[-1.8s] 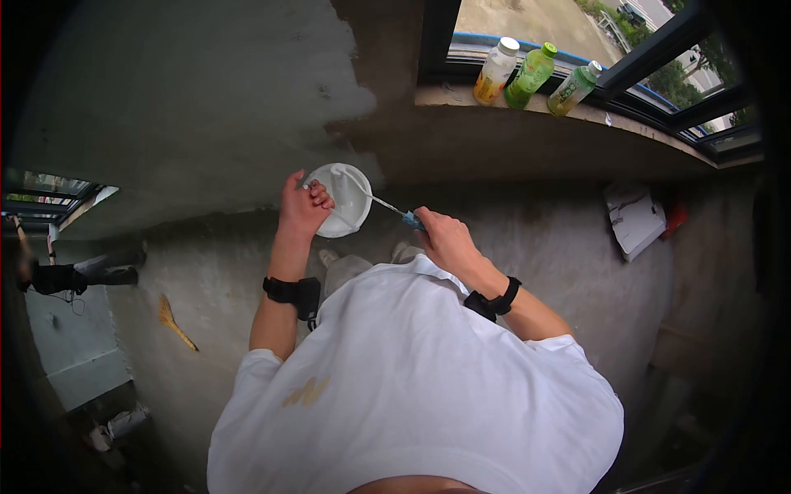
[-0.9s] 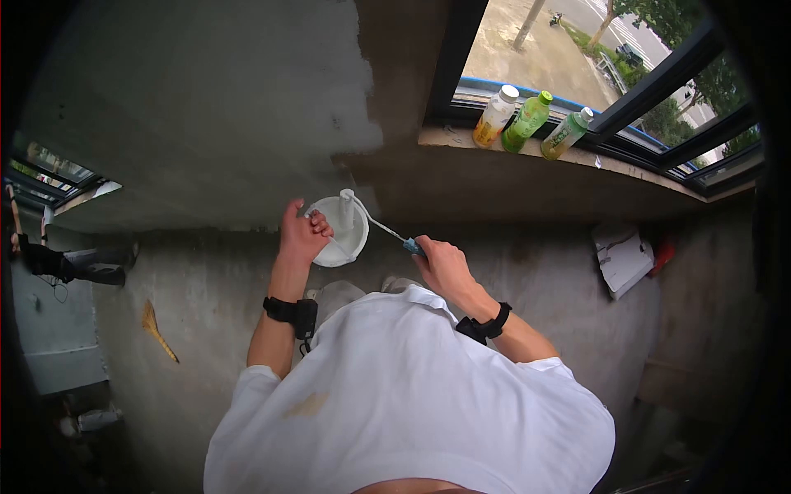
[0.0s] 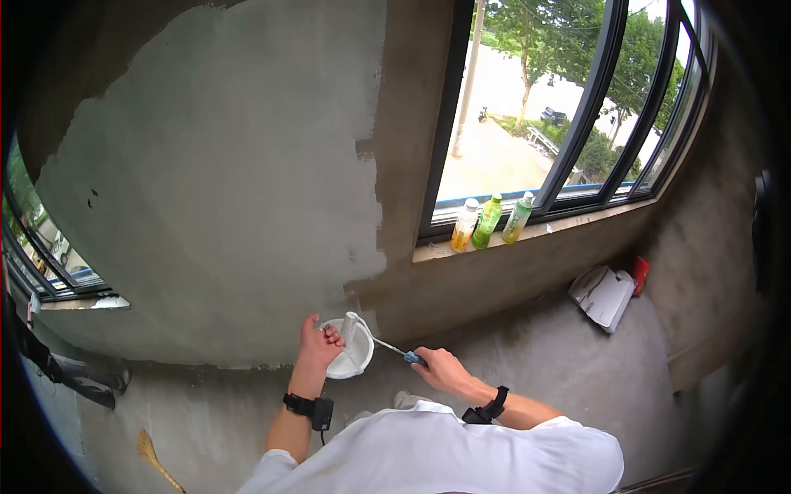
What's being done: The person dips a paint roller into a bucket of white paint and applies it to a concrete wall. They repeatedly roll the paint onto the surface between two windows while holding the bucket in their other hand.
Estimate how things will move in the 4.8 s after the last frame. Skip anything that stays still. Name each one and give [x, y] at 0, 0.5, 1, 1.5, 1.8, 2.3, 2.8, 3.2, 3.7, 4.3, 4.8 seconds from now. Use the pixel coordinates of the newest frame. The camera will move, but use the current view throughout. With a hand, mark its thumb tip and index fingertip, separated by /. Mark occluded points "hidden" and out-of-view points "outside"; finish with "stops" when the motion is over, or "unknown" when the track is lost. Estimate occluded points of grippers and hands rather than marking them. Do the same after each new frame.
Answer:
small white paint bucket: [347, 348] [332, 351] [328, 350] [327, 346] [328, 345] [322, 348] [298, 372] [284, 389] stops
paint roller with blue handle: [384, 343] [370, 347] [369, 349] [388, 337] [391, 336] [398, 286] [469, 70] [461, 60] [455, 102] [451, 130] [455, 68]
left hand: [316, 313]/[323, 328] [304, 324]/[311, 336] [303, 320]/[309, 332] [300, 313]/[307, 326] [298, 310]/[307, 322] [291, 318]/[299, 332] [265, 346]/[274, 360] [250, 369]/[260, 380] [251, 370]/[260, 380] [255, 370]/[264, 381] [252, 375]/[262, 386]
right hand: [416, 365]/[420, 360] [405, 375]/[410, 371] [403, 374]/[408, 371] [418, 365]/[423, 364] [421, 364]/[426, 362] [434, 328]/[432, 332] [501, 123]/[481, 128] [482, 103]/[467, 106] [468, 143]/[456, 147] [463, 172]/[452, 175] [468, 108]/[455, 114]

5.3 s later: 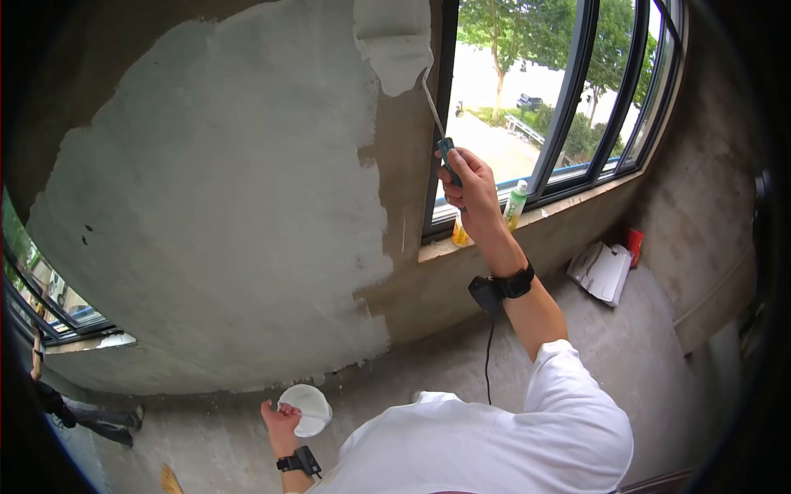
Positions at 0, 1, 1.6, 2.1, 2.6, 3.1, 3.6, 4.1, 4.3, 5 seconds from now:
small white paint bucket: [304, 410] [307, 416] [305, 412] [309, 413] [307, 415] [306, 417] [294, 430] [290, 432] [292, 432] [302, 425]
paint roller with blue handle: [434, 109] [448, 79] [454, 101] [452, 71] [421, 41] [351, 69] [301, 81] [273, 75] [259, 72] [434, 100]
left hand: [267, 400]/[278, 410] [267, 406]/[279, 414] [265, 403]/[277, 412] [268, 406]/[280, 414] [269, 407]/[281, 415] [268, 413]/[281, 420] [259, 423]/[272, 429] [256, 426]/[267, 432] [259, 425]/[270, 431] [266, 417]/[278, 425]
right hand: [450, 152]/[439, 156] [464, 123]/[452, 127] [468, 144]/[456, 148] [465, 117]/[453, 122] [440, 84]/[428, 94] [367, 112]/[359, 121] [316, 126]/[313, 137] [292, 125]/[289, 135] [276, 116]/[273, 124] [446, 144]/[435, 151]

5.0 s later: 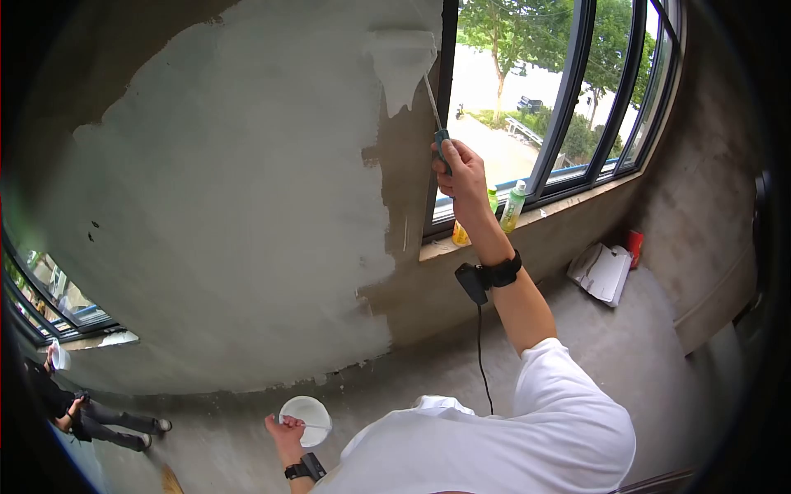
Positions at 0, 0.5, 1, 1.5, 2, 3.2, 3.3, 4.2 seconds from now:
paint roller with blue handle: [434, 101] [436, 147] [447, 124] [455, 109] [437, 113] [403, 187] [405, 187] [443, 130]
left hand: [269, 414]/[281, 422] [267, 419]/[283, 426] [269, 421]/[285, 428] [271, 408]/[285, 415] [271, 411]/[284, 418] [250, 413]/[262, 421] stops
right hand: [446, 143]/[436, 149] [449, 188]/[442, 193] [459, 165]/[449, 171] [466, 150]/[455, 154] [450, 153]/[442, 160] [415, 227]/[410, 232] [418, 228]/[414, 233] [450, 169]/[441, 174]

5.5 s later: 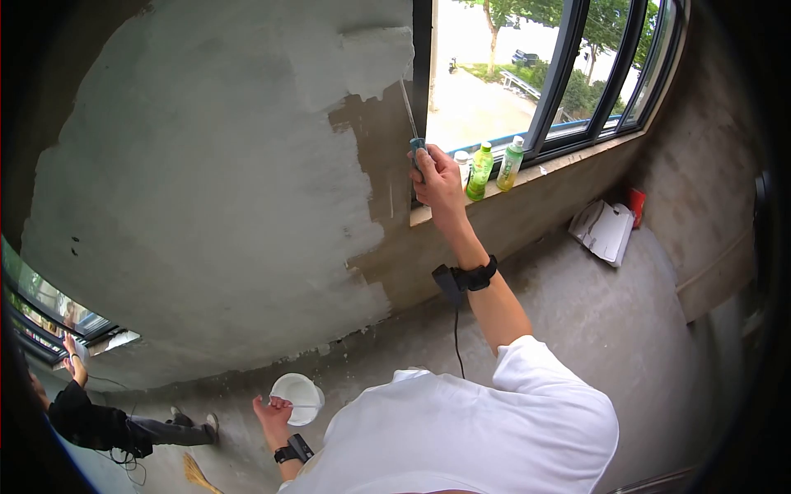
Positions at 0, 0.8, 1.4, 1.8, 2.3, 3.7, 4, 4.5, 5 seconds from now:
paint roller with blue handle: [409, 107] [389, 165] [387, 139] [405, 178] [414, 174] [377, 163] [388, 196] [339, 116] [405, 218]
right hand: [420, 152]/[412, 161] [403, 208]/[399, 214] [399, 180]/[397, 199] [413, 214]/[409, 234] [419, 209]/[414, 226] [396, 198]/[400, 215] [405, 228]/[409, 240] [360, 152]/[371, 169] [422, 250]/[425, 265]

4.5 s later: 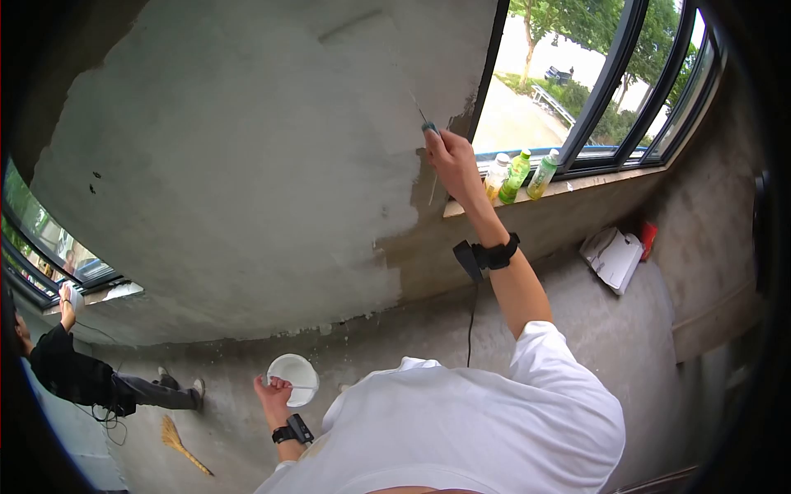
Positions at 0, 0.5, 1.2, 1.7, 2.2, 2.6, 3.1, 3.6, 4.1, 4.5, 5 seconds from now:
small white paint bucket: [293, 379] [296, 377] [308, 383] [317, 378] [329, 364] [322, 364] [326, 366] [334, 357] [314, 354] [308, 365] [314, 364]
paint roller with blue handle: [413, 95] [446, 207] [452, 208] [469, 130] [469, 158] [462, 186] [461, 178] [460, 168] [454, 230] [474, 202] [487, 191]
left hand: [258, 375]/[269, 382] [259, 371]/[269, 379] [264, 379]/[276, 387] [272, 375]/[284, 381] [282, 357]/[293, 367] [278, 359]/[290, 367] [281, 359]/[293, 367] [288, 348]/[299, 358] [279, 347]/[288, 357] [275, 356]/[284, 365] [276, 356]/[286, 365]
right hand: [429, 132]/[434, 152] [458, 240]/[458, 255] [457, 236]/[455, 252] [476, 168]/[472, 187] [478, 196]/[473, 213] [470, 215]/[468, 230] [471, 211]/[469, 226] [472, 202]/[470, 220] [462, 258]/[460, 275] [492, 234]/[484, 242] [507, 223]/[494, 229]

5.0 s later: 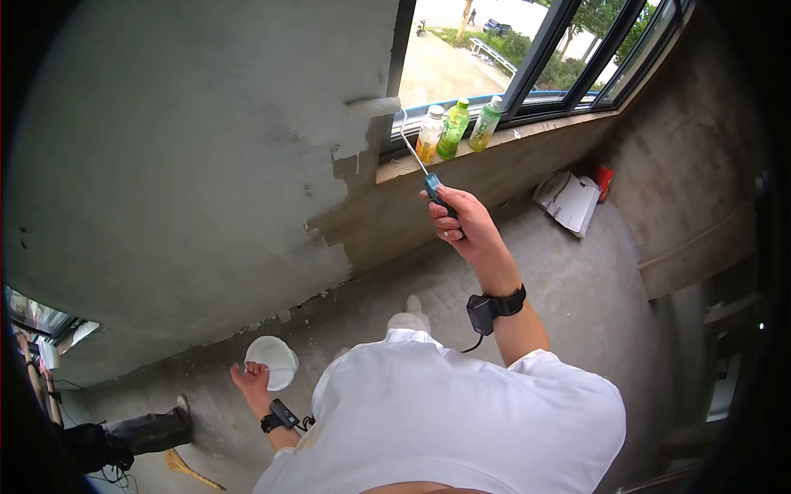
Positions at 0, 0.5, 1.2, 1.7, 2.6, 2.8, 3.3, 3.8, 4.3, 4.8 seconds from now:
paint roller with blue handle: [414, 152] [414, 161] [412, 155] [401, 186] [387, 191] [377, 211] [373, 192] [369, 184] [375, 205] [417, 185]
right hand: [443, 187]/[429, 196] [438, 197]/[425, 204] [436, 192]/[425, 199] [423, 216]/[415, 223] [408, 219]/[401, 231] [396, 234]/[389, 243] [393, 222]/[387, 235] [390, 218]/[384, 230] [392, 234]/[387, 244] [429, 217]/[419, 225]

